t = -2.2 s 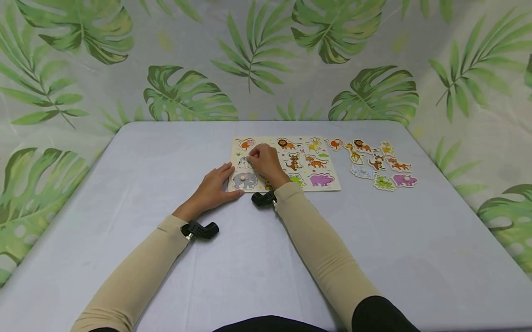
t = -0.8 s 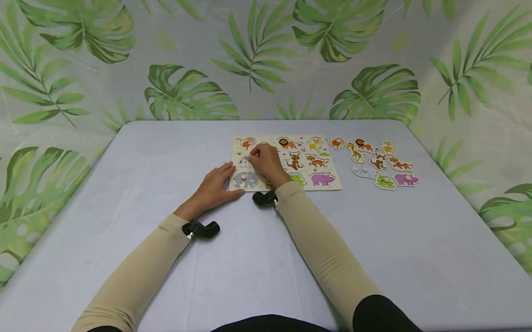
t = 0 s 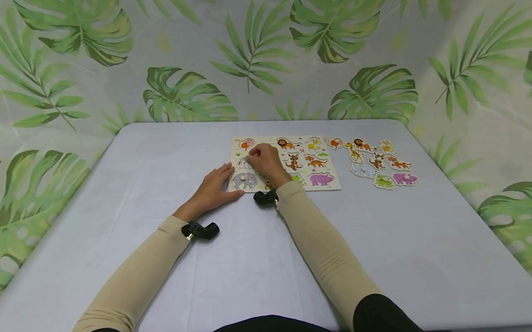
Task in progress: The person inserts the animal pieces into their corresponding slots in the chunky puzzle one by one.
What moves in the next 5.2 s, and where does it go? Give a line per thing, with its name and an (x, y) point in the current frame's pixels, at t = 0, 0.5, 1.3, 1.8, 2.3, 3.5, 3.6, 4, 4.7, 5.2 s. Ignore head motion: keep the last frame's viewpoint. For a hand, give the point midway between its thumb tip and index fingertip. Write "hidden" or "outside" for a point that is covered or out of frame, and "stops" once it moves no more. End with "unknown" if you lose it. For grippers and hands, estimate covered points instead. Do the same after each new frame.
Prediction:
right hand: (251, 156) (252, 151) (278, 142) (296, 136) (310, 131) (337, 134) (338, 135) (340, 139) stops

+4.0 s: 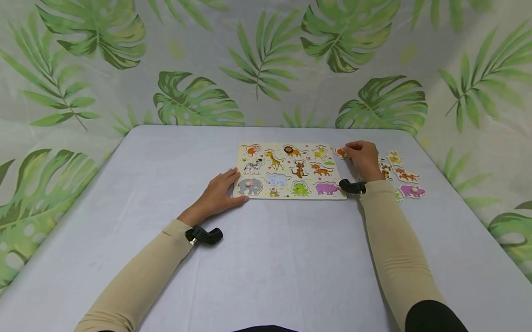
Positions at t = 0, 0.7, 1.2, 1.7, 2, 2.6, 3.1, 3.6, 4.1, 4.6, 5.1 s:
orange flamingo puzzle piece: (342, 152) (341, 151) (340, 151) (341, 151) (341, 151) (340, 150) (340, 144) (319, 137) (300, 136) (283, 137) (265, 138)
right hand: (347, 148) (347, 150) (345, 150) (346, 150) (345, 150) (345, 149) (343, 143) (323, 135) (304, 135) (288, 136) (270, 137)

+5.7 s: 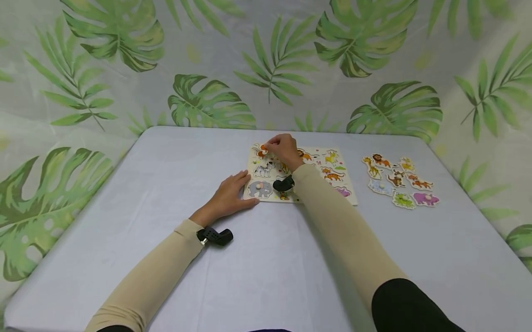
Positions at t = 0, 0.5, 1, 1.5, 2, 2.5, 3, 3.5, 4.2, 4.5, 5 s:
right hand: (270, 147) (269, 150) (267, 151) (266, 151) (267, 152) (267, 152) (267, 152) (270, 148) (281, 143) (289, 144) (305, 147)

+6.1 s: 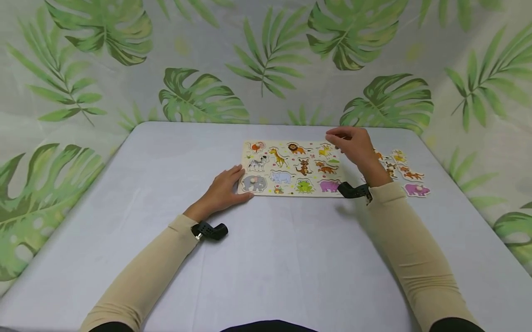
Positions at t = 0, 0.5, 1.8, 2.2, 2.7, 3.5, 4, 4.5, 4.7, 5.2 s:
right hand: (329, 135) (344, 135) (367, 145) (368, 146) (368, 151) stops

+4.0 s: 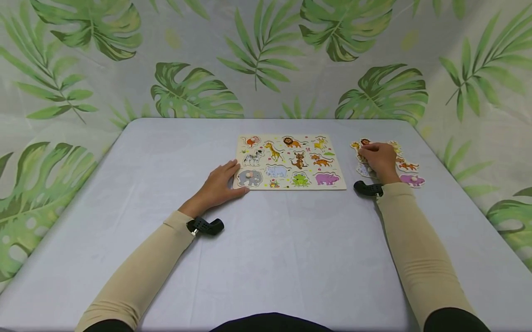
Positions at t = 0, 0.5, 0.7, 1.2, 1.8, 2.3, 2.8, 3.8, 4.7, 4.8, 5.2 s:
yellow giraffe puzzle piece: (360, 152) (360, 152) (360, 151) (359, 149) (349, 144) (341, 142) (328, 135) (299, 129) (288, 136) (287, 137) (283, 143)
right hand: (363, 149) (363, 149) (363, 148) (362, 145) (352, 140) (344, 138) (331, 131) (302, 126) (291, 133) (291, 133) (287, 139)

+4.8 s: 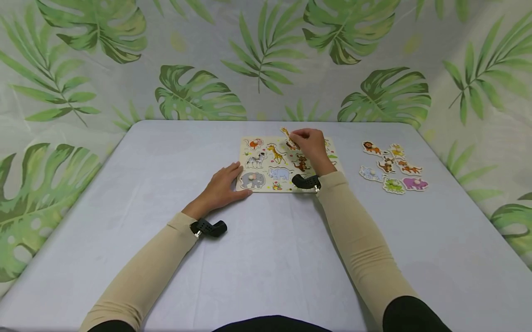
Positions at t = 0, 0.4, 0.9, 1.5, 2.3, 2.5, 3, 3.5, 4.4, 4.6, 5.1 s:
yellow giraffe puzzle piece: (290, 139) (286, 145) (279, 150) (276, 153) stops
right hand: (294, 135) (290, 141) (284, 146) (281, 149) (280, 150) (280, 150) (279, 151) (280, 151) (282, 147) (284, 146) (292, 144)

